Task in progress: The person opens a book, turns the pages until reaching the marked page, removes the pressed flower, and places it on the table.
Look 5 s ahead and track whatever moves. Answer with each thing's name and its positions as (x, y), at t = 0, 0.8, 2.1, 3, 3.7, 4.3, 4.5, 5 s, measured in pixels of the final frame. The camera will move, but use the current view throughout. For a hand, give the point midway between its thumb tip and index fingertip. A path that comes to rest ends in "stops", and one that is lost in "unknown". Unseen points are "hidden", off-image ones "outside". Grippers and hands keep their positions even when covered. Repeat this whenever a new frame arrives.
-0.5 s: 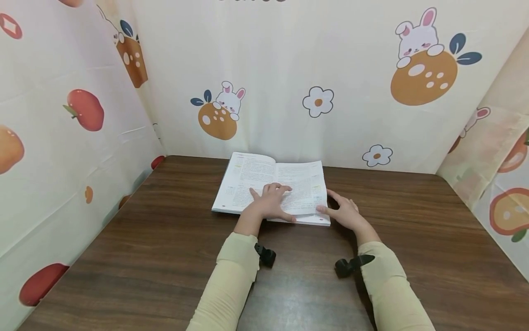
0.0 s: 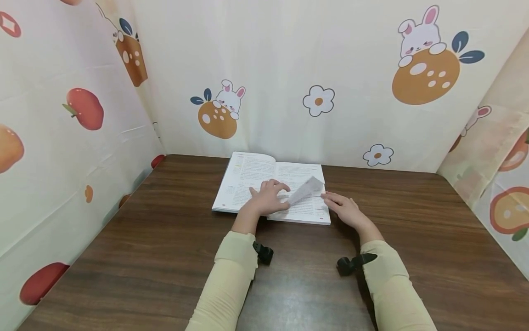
left hand: (289, 198) (249, 174) (223, 198) (226, 209) (238, 199) (243, 199) stops

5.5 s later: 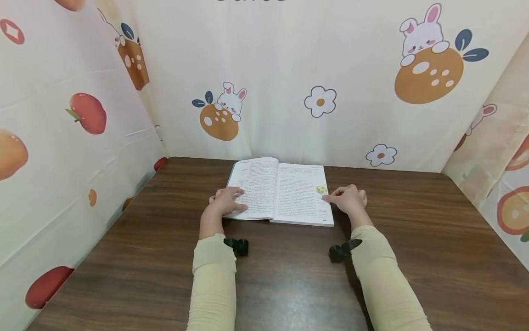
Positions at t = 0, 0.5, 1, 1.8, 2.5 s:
yellow pressed flower: (321, 190) (325, 190) (344, 186) (359, 189) (358, 193)
right hand: (329, 200) (332, 200) (351, 195) (365, 200) (377, 191)

